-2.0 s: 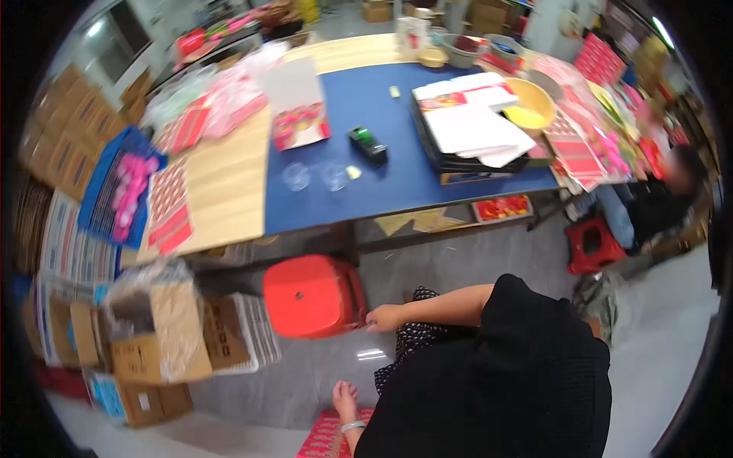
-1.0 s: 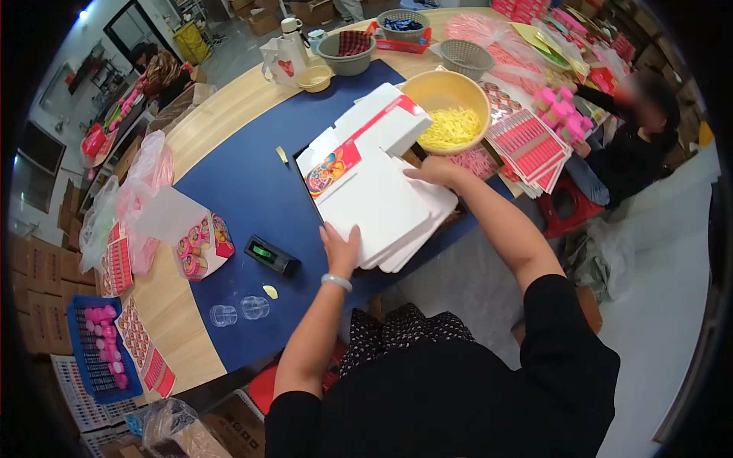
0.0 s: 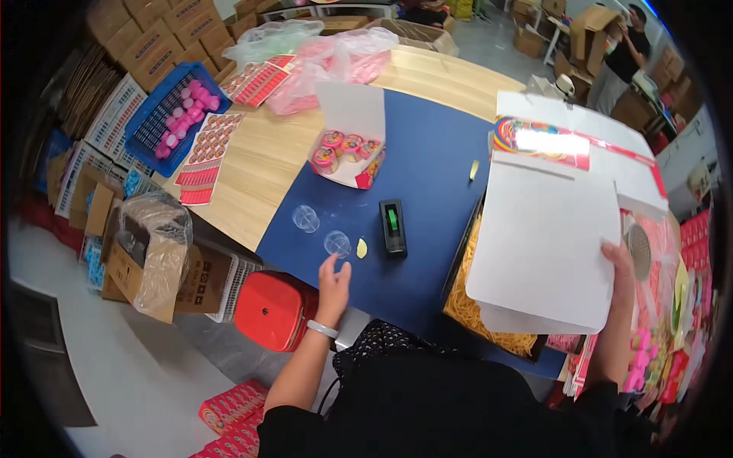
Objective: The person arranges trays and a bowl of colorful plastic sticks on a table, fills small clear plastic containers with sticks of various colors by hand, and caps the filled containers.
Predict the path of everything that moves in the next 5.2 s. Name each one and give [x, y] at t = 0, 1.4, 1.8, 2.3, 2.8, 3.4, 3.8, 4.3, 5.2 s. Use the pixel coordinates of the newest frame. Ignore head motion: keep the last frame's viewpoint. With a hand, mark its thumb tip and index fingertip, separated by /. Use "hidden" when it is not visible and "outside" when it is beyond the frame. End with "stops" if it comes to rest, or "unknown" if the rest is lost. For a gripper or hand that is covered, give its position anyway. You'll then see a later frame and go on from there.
stack of flat white cartons: [555, 218] [275, 76] stops
black tape dispenser: [393, 227] [393, 227] [393, 227] [339, 191] [333, 178] [470, 135] [471, 144] [542, 192] [542, 192]
black tray of orange sticks: [487, 298] [487, 298] [487, 298] [457, 253] [459, 253] [449, 255] [447, 250] [443, 245] [434, 229]
left hand: [346, 267]/[336, 258] [243, 196]/[233, 189] [234, 177]/[227, 175] [351, 196]/[325, 179] [327, 187]/[321, 173] [466, 134]/[457, 126] [471, 148]/[458, 139] [481, 148]/[477, 127] [369, 190]/[368, 188]
right hand: [606, 248]/[596, 224] [259, 66]/[258, 69] [367, 165]/[381, 169] [485, 262]/[498, 259] [490, 270]/[500, 264] [492, 265]/[503, 267] [490, 263]/[498, 266] [490, 262]/[497, 264] [486, 247]/[495, 257]

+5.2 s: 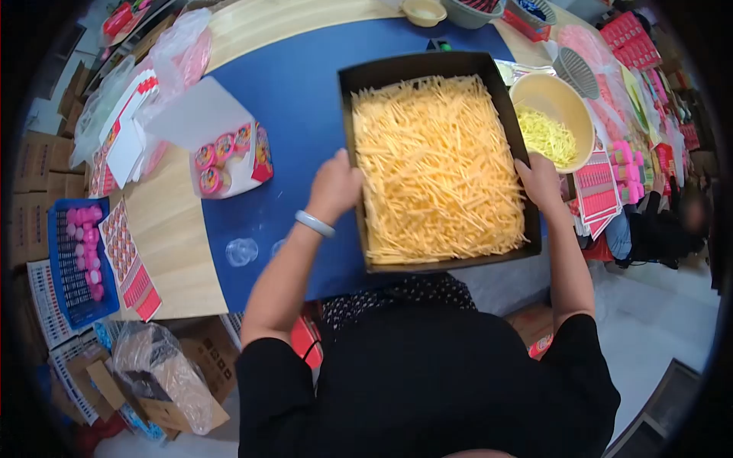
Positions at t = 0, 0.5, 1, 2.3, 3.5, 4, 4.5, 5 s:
black tray of orange sticks: [438, 166] [411, 170] [416, 176] [411, 175] [402, 174] stops
open display box of pink-lidded jars: [231, 160] [231, 160] [231, 160] [271, 147] stops
beige bowl of yellow sticks: [552, 123] [552, 123] [552, 123] [552, 123] [591, 118] [584, 118] [577, 107] [498, 104]
left hand: [351, 172]/[345, 169] [354, 181]/[346, 172] [353, 185]/[346, 180] [313, 163]/[304, 164] [479, 119]/[464, 107] [522, 156]/[518, 138] [521, 131]/[516, 121] [535, 177]/[529, 165]
right hand: [519, 161]/[526, 165] [479, 165]/[485, 168] [480, 164]/[487, 168] [484, 200]/[488, 205] [607, 164]/[600, 161] [601, 163]/[592, 160] [596, 154]/[589, 150] [530, 137]/[522, 135]

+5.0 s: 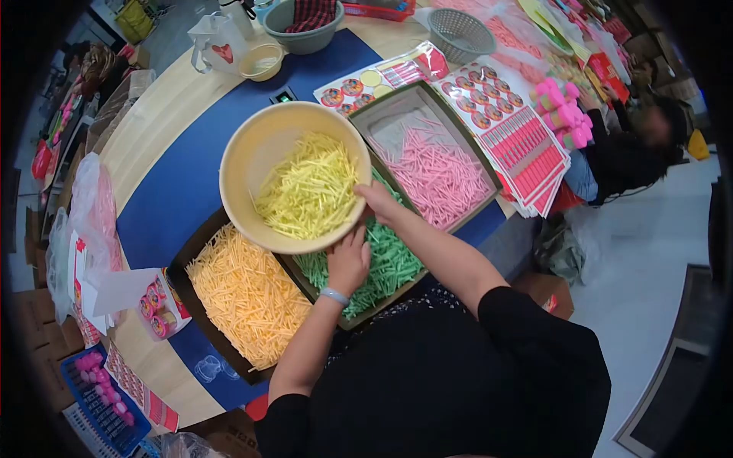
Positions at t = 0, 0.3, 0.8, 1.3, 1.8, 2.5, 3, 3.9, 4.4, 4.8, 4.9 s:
small clear plastic container: [231, 370] [231, 370] [231, 370] [225, 370] [231, 370] [210, 384] stops
bunch of orange sticks: hidden hidden hidden hidden hidden [223, 312] [227, 318] [226, 332] [224, 321] [214, 333] [227, 310]
left hand: [369, 249]/[363, 231] [360, 282]/[355, 264] [243, 396]/[228, 395] [238, 370]/[218, 370] [245, 374]/[221, 371] [221, 379]/[199, 375] [214, 342]/[199, 332] [208, 316]/[217, 303] [197, 330]/[204, 318] [206, 329]/[210, 325] [206, 332]/[213, 325]
right hand: [356, 189]/[352, 186] [399, 149]/[404, 137] [376, 240]/[366, 230] [241, 321]/[235, 306] [212, 328]/[205, 311] [228, 325]/[227, 315] [226, 326]/[233, 320] [219, 340]/[220, 342] [216, 326]/[215, 324] [206, 346]/[204, 342] [226, 317]/[227, 312]

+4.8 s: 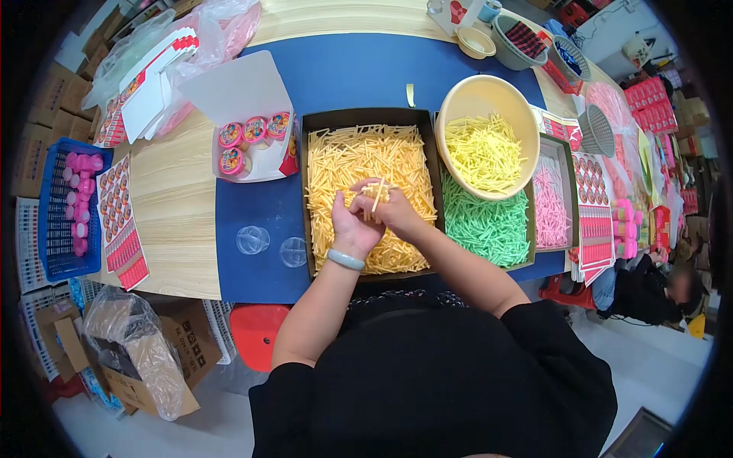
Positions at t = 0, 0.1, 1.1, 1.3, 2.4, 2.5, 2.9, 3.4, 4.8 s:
small clear plastic container: [293, 252] [293, 252] [293, 252] [293, 252] [294, 250] [286, 250] [351, 211] [368, 219] [377, 202]
bunch of orange sticks: [376, 195] [383, 188] [394, 201] [397, 200] [369, 227] [371, 220] [381, 183] [410, 177] [409, 181]
left hand: [354, 187]/[370, 186] [345, 192]/[356, 190] [379, 178]/[376, 178] [387, 185]/[387, 177] [297, 266]/[279, 246] [302, 258]/[282, 237] [371, 231]/[341, 184] [386, 237]/[359, 183] [398, 225]/[362, 167]
right hand: [361, 200]/[357, 196] [377, 193]/[377, 189] [386, 220]/[391, 222] [384, 193]/[383, 204] [353, 212]/[351, 217] [351, 201]/[347, 207] [384, 149]/[365, 152] [407, 141]/[385, 146] [401, 161]/[381, 153]

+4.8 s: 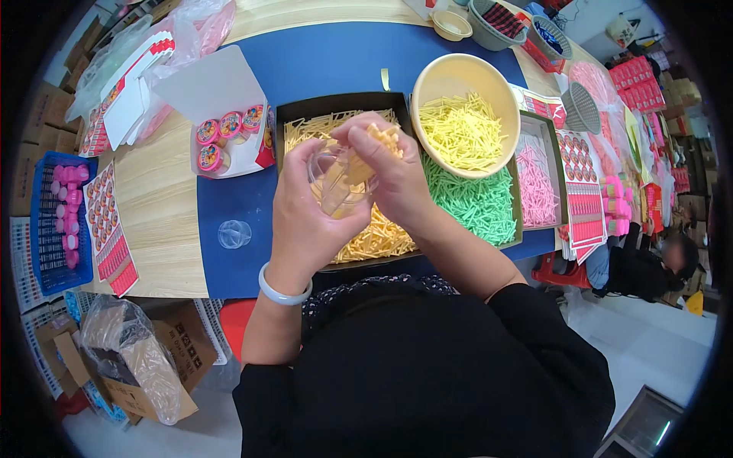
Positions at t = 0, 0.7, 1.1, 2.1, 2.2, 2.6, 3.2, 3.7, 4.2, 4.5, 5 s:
small clear plastic container: [340, 180] [373, 205] [396, 221] stops
bunch of orange sticks: [369, 153] [381, 200] [411, 213] hidden hidden hidden hidden hidden hidden hidden hidden
bunch of yellow sticks: hidden hidden hidden [470, 111] [473, 107] [473, 101] [495, 95] [496, 107] [491, 115] [494, 129] [478, 152]
left hand: [363, 202]/[321, 145] [394, 214]/[374, 175] [419, 227]/[406, 198] [470, 113]/[472, 89] [464, 113]/[461, 95] [466, 118]/[465, 122] [480, 102]/[465, 91] [457, 82]/[473, 85] [493, 145]/[502, 97] [499, 151]/[513, 106] [473, 195]/[484, 141]
right hand: [357, 134]/[339, 128] [423, 150]/[419, 140] [468, 133]/[472, 114] [474, 119]/[473, 111] [476, 117]/[475, 109] [469, 106]/[468, 108] [491, 85]/[486, 82] [493, 105]/[492, 94] [484, 121]/[478, 120] [484, 131]/[476, 132] [469, 158]/[464, 161]

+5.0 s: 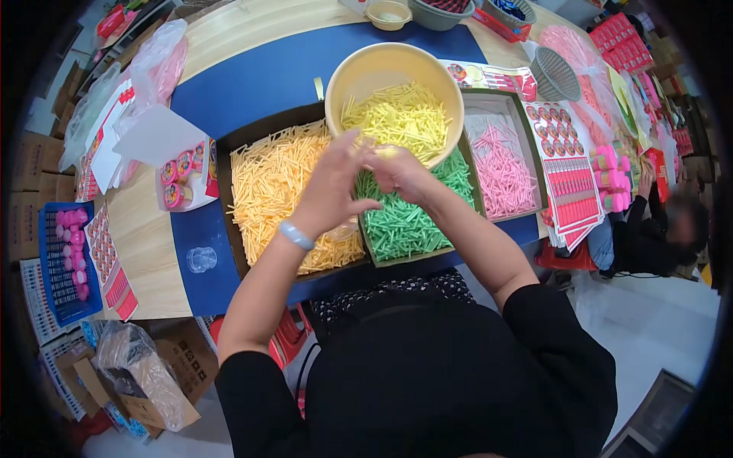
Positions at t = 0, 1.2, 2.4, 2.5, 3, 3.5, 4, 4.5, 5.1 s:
small clear plastic container: [340, 231] [314, 185] [326, 172] [329, 178] [301, 189] [306, 200] [326, 224] [334, 223] [398, 190]
bunch of orange sticks: hidden [298, 196] [309, 164] [321, 168] [288, 197] [300, 190] [321, 224] [331, 220] [393, 188]
bunch of yellow sticks: [380, 151] [320, 172] [325, 185] [328, 192] [309, 193] [313, 203] [336, 225] [342, 222] [404, 193]
bunch of pink sticks: hidden hidden hidden hidden hidden hidden hidden [505, 159] [507, 144]
left hand: [376, 201]/[369, 140] [303, 210]/[273, 173] [322, 198]/[284, 159] [328, 204]/[294, 164] [315, 203]/[271, 177] [319, 221]/[277, 186] [339, 234]/[316, 209] [351, 231]/[324, 207] [364, 165]/[329, 140]
right hand: [369, 160]/[367, 164] [295, 160]/[285, 156] [323, 151]/[304, 135] [333, 158]/[315, 150] [366, 157]/[355, 155] [297, 202]/[293, 181] [483, 190]/[491, 179] [498, 162]/[517, 170] [503, 150]/[506, 152]

